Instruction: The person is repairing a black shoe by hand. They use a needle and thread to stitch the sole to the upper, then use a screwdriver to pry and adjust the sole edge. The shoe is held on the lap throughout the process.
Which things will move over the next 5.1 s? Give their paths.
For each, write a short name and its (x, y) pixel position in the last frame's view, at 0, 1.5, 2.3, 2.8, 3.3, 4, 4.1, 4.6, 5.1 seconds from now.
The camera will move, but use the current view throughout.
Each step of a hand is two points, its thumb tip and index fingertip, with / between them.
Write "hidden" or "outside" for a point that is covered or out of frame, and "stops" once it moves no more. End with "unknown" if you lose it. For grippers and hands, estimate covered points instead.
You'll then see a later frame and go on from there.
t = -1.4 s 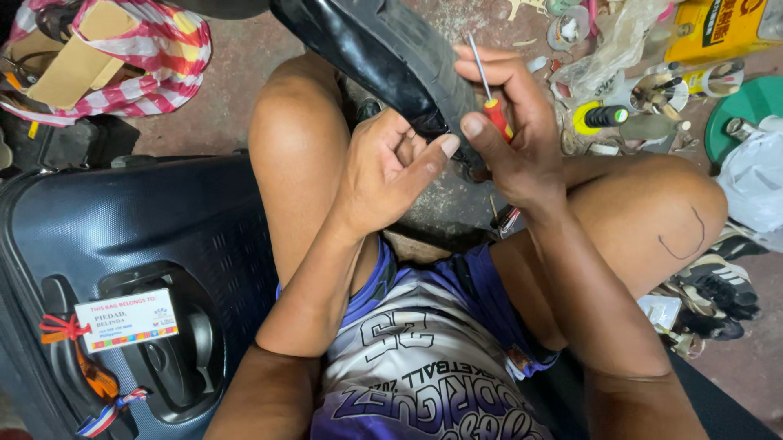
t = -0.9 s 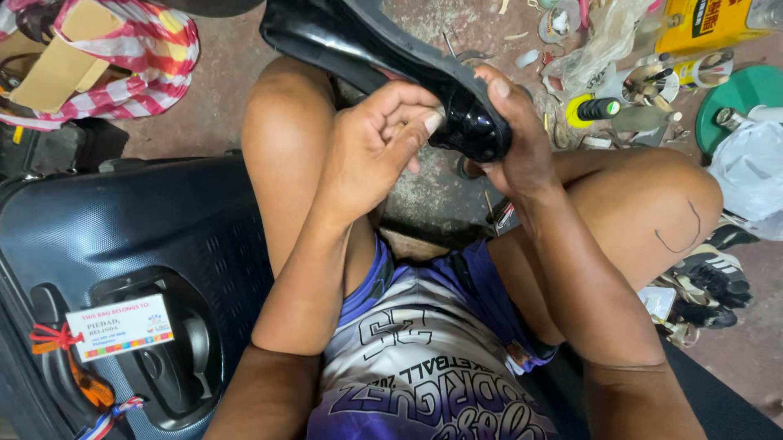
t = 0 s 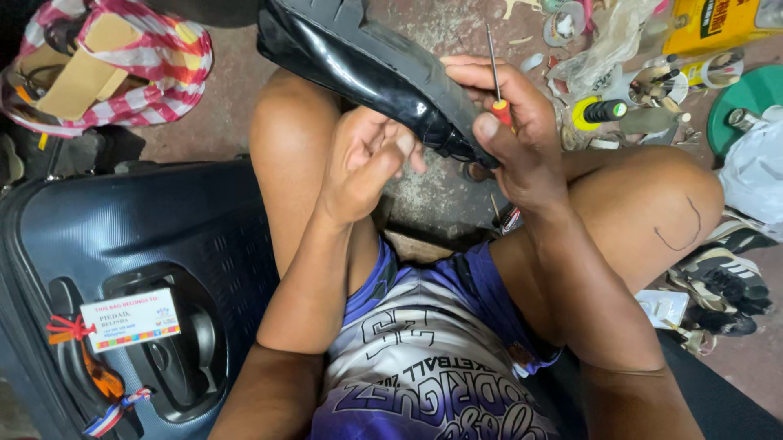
black patent leather shoe: (377, 71) (394, 57) (408, 80) (406, 95) (443, 94) (413, 92) (407, 91) (415, 82) (423, 87)
red and yellow handled screwdriver: (499, 104) (496, 102) (481, 105) (453, 82) (465, 93) (482, 110) (487, 114) (510, 113) (512, 117)
left hand: (413, 149)/(426, 119) (448, 132)/(452, 112) (438, 135)/(455, 112) (434, 169)/(429, 141) (444, 145)/(452, 116) (450, 150)/(460, 133) (456, 156)/(465, 134) (468, 150)/(469, 143) (462, 150)/(465, 130)
right hand: (482, 120)/(454, 80) (470, 127)/(465, 78) (479, 117)/(457, 86) (478, 102)/(444, 95) (511, 72)/(438, 102) (493, 125)/(465, 94) (492, 136)/(466, 95) (491, 152)/(480, 89) (507, 147)/(485, 87)

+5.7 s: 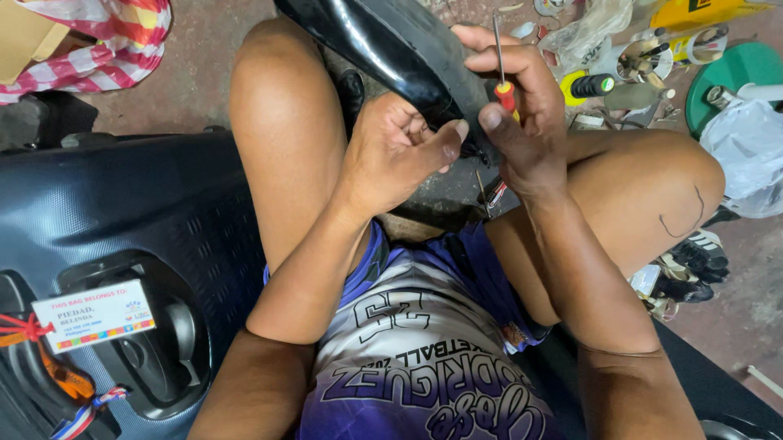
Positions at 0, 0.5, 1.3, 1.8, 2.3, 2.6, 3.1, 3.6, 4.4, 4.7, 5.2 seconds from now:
black patent leather shoe: (398, 51) (405, 50) (404, 54) (430, 49) (415, 44) (429, 45) (515, 59) (591, 56) (581, 70) (566, 73) (533, 58)
red and yellow handled screwdriver: (504, 87) (502, 78) (495, 80) (513, 76) (513, 69) (514, 71) (556, 77) hidden hidden hidden hidden
left hand: (462, 131)/(461, 125) (446, 122)/(455, 105) (452, 122)/(453, 111) (457, 117)/(464, 100) (450, 115)/(467, 103) (495, 159)/(476, 95) (502, 177)/(492, 99) (445, 143)/(445, 85) (455, 148)/(461, 99) (452, 148)/(459, 103) (452, 145)/(459, 85)
right hand: (484, 112)/(476, 70) (489, 96)/(475, 67) (471, 116)/(471, 74) (475, 110)/(489, 67) (480, 112)/(485, 70) (502, 100)/(488, 58) (548, 87)/(543, 47) (662, 94)/(605, 3) (659, 98)/outside (642, 105)/outside (603, 89)/outside

